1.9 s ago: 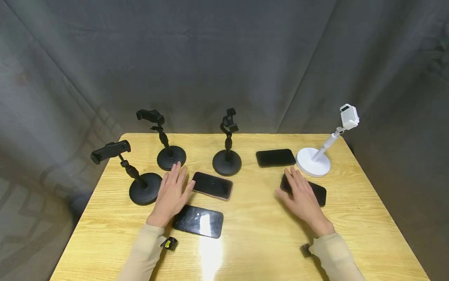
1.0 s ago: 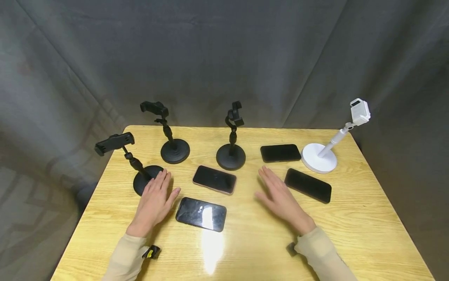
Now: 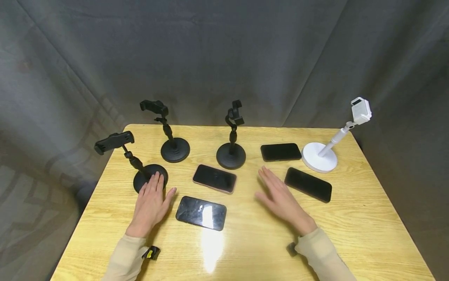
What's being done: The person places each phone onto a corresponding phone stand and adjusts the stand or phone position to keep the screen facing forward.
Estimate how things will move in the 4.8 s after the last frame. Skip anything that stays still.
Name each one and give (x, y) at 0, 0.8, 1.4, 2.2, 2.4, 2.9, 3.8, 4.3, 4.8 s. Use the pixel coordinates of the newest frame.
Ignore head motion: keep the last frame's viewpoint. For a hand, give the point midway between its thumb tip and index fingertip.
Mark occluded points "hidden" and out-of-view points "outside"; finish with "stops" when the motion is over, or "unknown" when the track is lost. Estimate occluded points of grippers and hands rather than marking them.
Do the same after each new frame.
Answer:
black phone stand with wide clamp: (135, 162) (136, 162) (142, 160) (148, 159) (150, 159) (154, 159) (166, 161) (167, 161) (170, 163)
left hand: (168, 183) (169, 184) (174, 184) (179, 183) (181, 184) (184, 185) (193, 188) (193, 190) unknown

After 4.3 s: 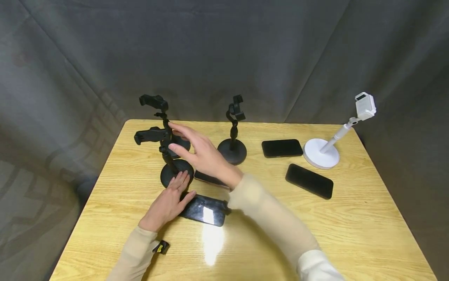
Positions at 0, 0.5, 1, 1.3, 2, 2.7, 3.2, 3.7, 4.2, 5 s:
black smartphone in dark case: (202, 210) (202, 210) (202, 210) (202, 210) (202, 210) (197, 207) (195, 207) (195, 207) (196, 206) (207, 190)
right hand: (171, 135) (171, 140) (173, 140) (183, 153) (194, 193) (191, 206) (189, 209) (191, 208) (192, 208) (201, 187)

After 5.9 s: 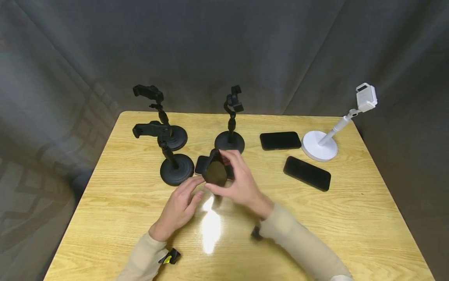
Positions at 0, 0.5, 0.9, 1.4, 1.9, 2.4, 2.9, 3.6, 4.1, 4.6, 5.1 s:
black smartphone in dark case: (216, 173) (218, 172) (219, 179) (219, 181) (219, 183) (217, 185) (219, 183) (212, 180) (195, 172) (170, 152) (156, 133)
left hand: (206, 186) (216, 186) (220, 188) (224, 192) (223, 193) (220, 194) (192, 173) (142, 139) (134, 126) (137, 127) (138, 127)
right hand: (214, 169) (219, 168) (219, 174) (220, 178) (221, 177) (218, 180) (221, 177) (209, 178) (194, 170) (165, 149) (152, 127)

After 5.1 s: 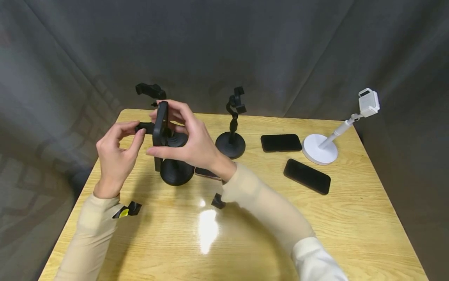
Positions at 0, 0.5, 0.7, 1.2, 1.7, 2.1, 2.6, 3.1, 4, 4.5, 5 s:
black phone stand with wide clamp: (168, 159) (171, 159) (171, 159) (170, 159) (170, 162) (169, 166) stops
black smartphone in dark case: (160, 133) (157, 130) (153, 130) (156, 131) (154, 130) (153, 126) (148, 125) (147, 126) (148, 124) (151, 122) (151, 121)
left hand: (140, 126) (139, 126) (138, 125) (139, 125) (139, 126) (138, 128) (136, 135) (136, 135) (135, 136) (136, 139) (138, 139)
right hand: (156, 126) (153, 123) (150, 122) (153, 121) (151, 119) (148, 114) (142, 113) (141, 111) (143, 111) (146, 106) (146, 104)

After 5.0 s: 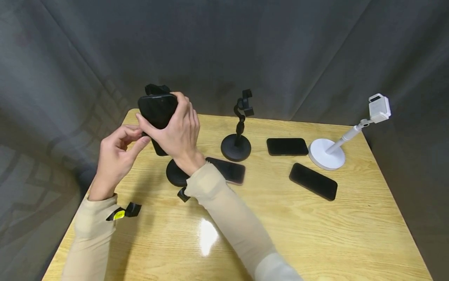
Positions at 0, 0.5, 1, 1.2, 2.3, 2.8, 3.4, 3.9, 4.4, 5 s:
black phone stand with wide clamp: (174, 168) (174, 167) (175, 168) (175, 168) (172, 175) (174, 174) (176, 171) (181, 161) stops
left hand: (145, 138) (147, 138) (148, 137) (149, 137) (148, 134) (147, 133) (148, 138) (154, 149) (156, 154) (167, 164)
right hand: (155, 104) (155, 104) (155, 106) (155, 106) (154, 108) (156, 110) (165, 120) (175, 129) (182, 137) (191, 145)

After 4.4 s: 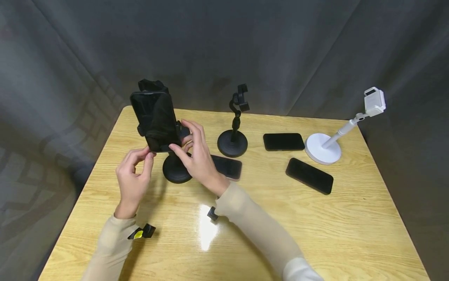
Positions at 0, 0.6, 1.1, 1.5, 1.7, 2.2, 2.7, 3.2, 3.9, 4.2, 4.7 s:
black phone stand with round base: (236, 123) (236, 123) (236, 123) (236, 123) (236, 123) (236, 123) (236, 123) (236, 123) (236, 123) (238, 123) (248, 124)
left hand: (151, 151) (162, 160) (176, 168) (185, 171) (190, 173) (204, 178) (212, 182) (218, 184) (230, 185) (234, 187) (233, 182)
right hand: (177, 133) (186, 141) (205, 146) (216, 149) (222, 150) (233, 154) (238, 155) (241, 147) (239, 145) (240, 145) (249, 147)

